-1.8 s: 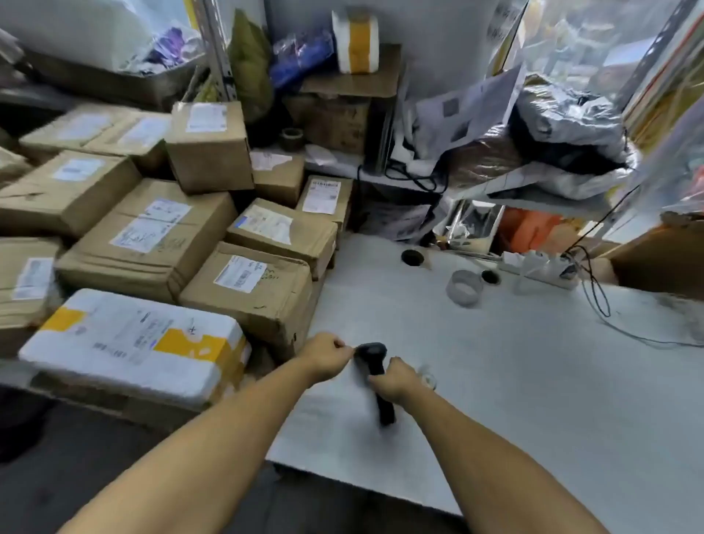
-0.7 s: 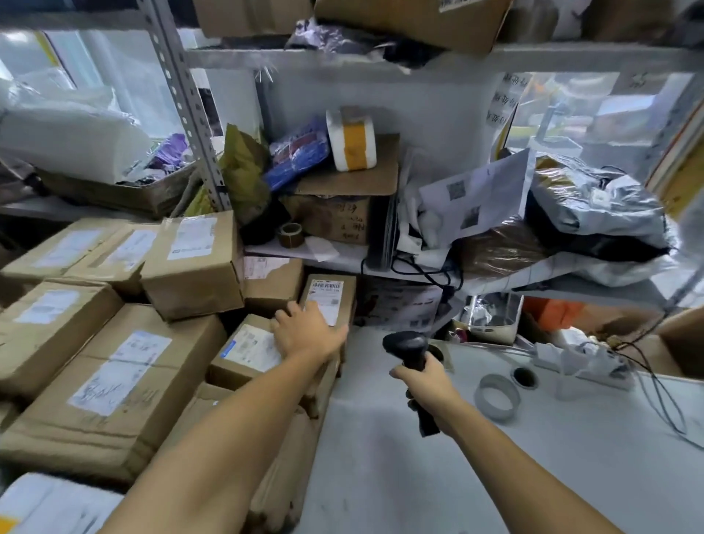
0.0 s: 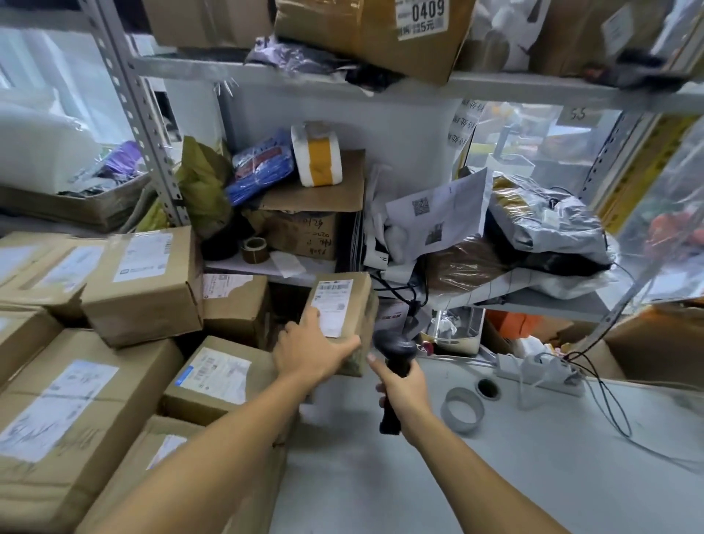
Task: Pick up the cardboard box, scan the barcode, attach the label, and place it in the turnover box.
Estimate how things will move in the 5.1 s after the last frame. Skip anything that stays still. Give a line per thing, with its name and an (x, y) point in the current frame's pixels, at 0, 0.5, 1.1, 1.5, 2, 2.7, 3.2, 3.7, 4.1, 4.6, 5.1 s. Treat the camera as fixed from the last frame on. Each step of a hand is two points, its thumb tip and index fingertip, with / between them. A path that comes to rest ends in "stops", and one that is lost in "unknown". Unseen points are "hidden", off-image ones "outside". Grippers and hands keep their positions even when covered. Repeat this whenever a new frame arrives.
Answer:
black handheld barcode scanner: (394, 380) (471, 437) (516, 484) (518, 500) (498, 493) (487, 502) (489, 496) outside outside stops
small cardboard box with white shipping label: (340, 315) (404, 401) (394, 460) (382, 459) (375, 465) (370, 466) (372, 467) (366, 483) (365, 485) (366, 478) (366, 478)
left hand: (360, 336)/(317, 311) (422, 435)/(362, 395) (404, 486)/(353, 446) (389, 480)/(338, 444) (386, 486)/(330, 448) (371, 483)/(323, 452) (369, 479)/(333, 454) (353, 495)/(342, 480) (354, 503)/(333, 484) outside/(376, 520) outside
right hand: (367, 356)/(384, 357) (430, 422)/(442, 406) (479, 477)/(482, 477) (467, 490)/(481, 504) (455, 490)/(454, 488) (443, 496)/(454, 506) (447, 493)/(459, 503) outside outside outside outside

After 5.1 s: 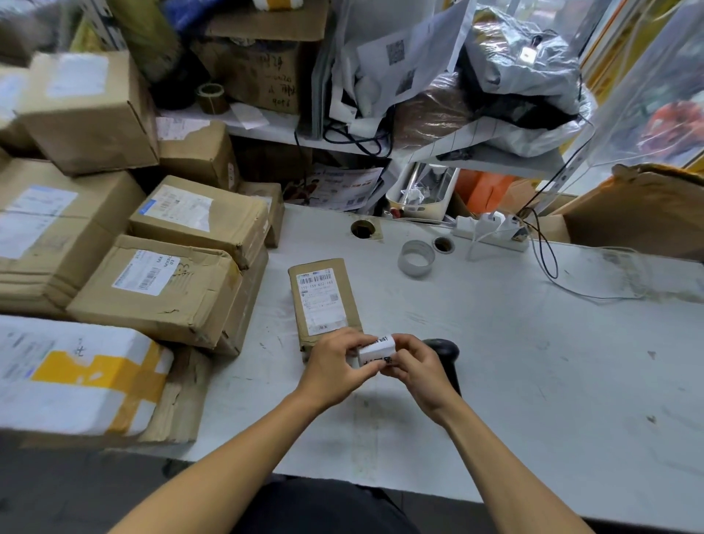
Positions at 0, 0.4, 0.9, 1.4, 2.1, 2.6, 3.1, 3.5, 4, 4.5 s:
small cardboard box with white shipping label: (324, 303) (324, 303) (324, 303) (324, 303) (324, 303) (330, 303) (444, 297) (631, 445) outside outside
small roll of white stickers: (375, 351) (376, 359) (384, 376) (373, 381) stops
white sticker with black Chinese characters: hidden (377, 349) (347, 319) (346, 331) (323, 314) (325, 317) (441, 324) (653, 500) outside outside
left hand: (384, 361)/(377, 338) (369, 349)/(377, 347) (339, 316)/(334, 323) (342, 329)/(321, 329) (318, 320)/(310, 324) (321, 320)/(309, 292) (427, 328)/(417, 283) (625, 496)/(625, 432) outside outside
right hand: (393, 357)/(382, 345) (381, 353)/(380, 349) (372, 382)/(378, 370) (341, 326)/(324, 317) (330, 318)/(335, 290) (339, 319)/(353, 302) (467, 330)/(481, 312) (686, 522)/(702, 512) outside outside

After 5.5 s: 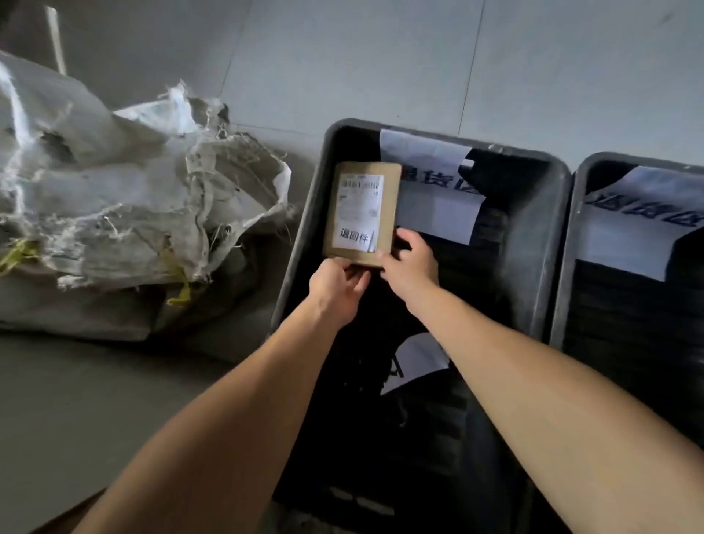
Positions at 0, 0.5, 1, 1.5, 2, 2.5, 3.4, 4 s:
right hand: (374, 254)/(394, 230) (391, 262)/(394, 249) unknown

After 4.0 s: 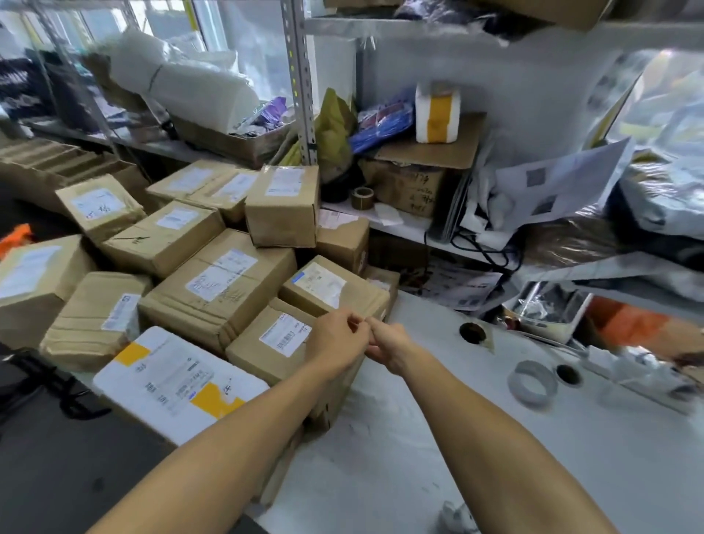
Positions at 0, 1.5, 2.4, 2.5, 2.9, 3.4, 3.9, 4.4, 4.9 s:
black handheld barcode scanner: hidden outside (656, 449) (657, 450) (620, 492) outside outside stops
cardboard box with blue-cornered torn label: (334, 291) (487, 379) (490, 391) (489, 391) (482, 401) (480, 410) stops
small roll of white stickers: (455, 520) (455, 520) (455, 520) (455, 520) (455, 520) (455, 520) (469, 508) (496, 518) outside
white sticker with black Chinese characters: hidden hidden hidden hidden hidden hidden hidden (509, 514) (478, 471)
left hand: (364, 320)/(364, 318) (490, 416)/(464, 368) (485, 419)/(463, 376) (484, 419)/(462, 377) (473, 422)/(450, 390) (451, 492)/(459, 474) (449, 513)/(442, 489) (503, 528)/(504, 525) (468, 464)/(461, 470)
right hand: (360, 321)/(364, 332) (552, 521)/outside (613, 433)/(621, 438) (613, 434)/(621, 441) (587, 474)/(580, 477) outside/(602, 528) (471, 517)/(470, 498) (496, 518)/(503, 514) outside

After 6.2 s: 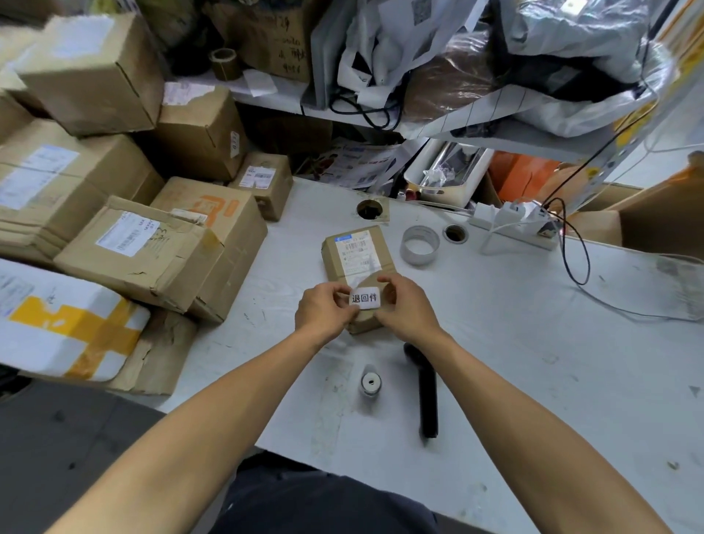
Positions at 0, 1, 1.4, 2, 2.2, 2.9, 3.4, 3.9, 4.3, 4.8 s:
cardboard box with blue-cornered torn label: (360, 270) (394, 283) (508, 336) outside outside outside outside outside outside outside
white sticker with black Chinese characters: (365, 297) (374, 297) (474, 340) outside outside outside outside outside outside outside
left hand: (358, 306)/(353, 293) (365, 312)/(364, 286) (454, 363)/(462, 324) outside outside outside outside outside outside outside
right hand: (377, 313)/(379, 280) (386, 328)/(419, 293) (505, 394)/(547, 393) outside outside outside outside outside outside outside

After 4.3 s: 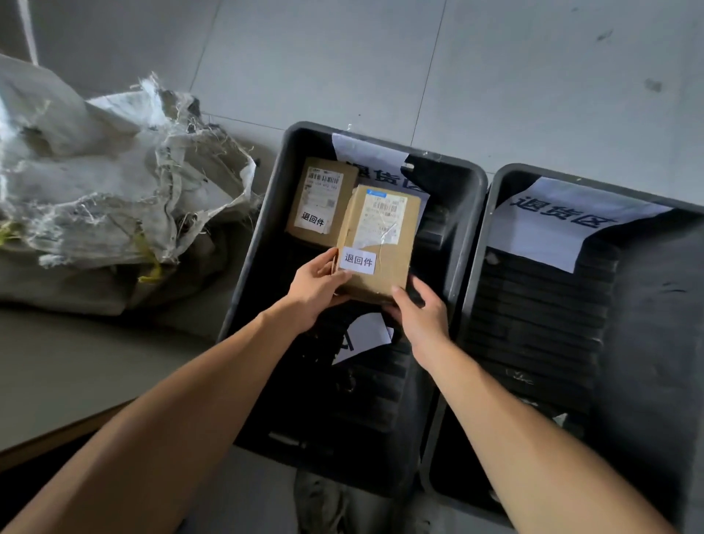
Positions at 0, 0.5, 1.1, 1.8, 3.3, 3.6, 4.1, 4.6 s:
cardboard box with blue-cornered torn label: (377, 242) (379, 225) (379, 225) (379, 225) hidden hidden hidden hidden
white sticker with black Chinese characters: (356, 261) (359, 245) (359, 245) (359, 245) hidden hidden hidden hidden
left hand: (351, 274)/(339, 250) (325, 301)/(328, 296) (321, 334)/(329, 323) unknown
right hand: (389, 285)/(407, 274) (384, 265)/(401, 250) (382, 314)/(390, 297) unknown

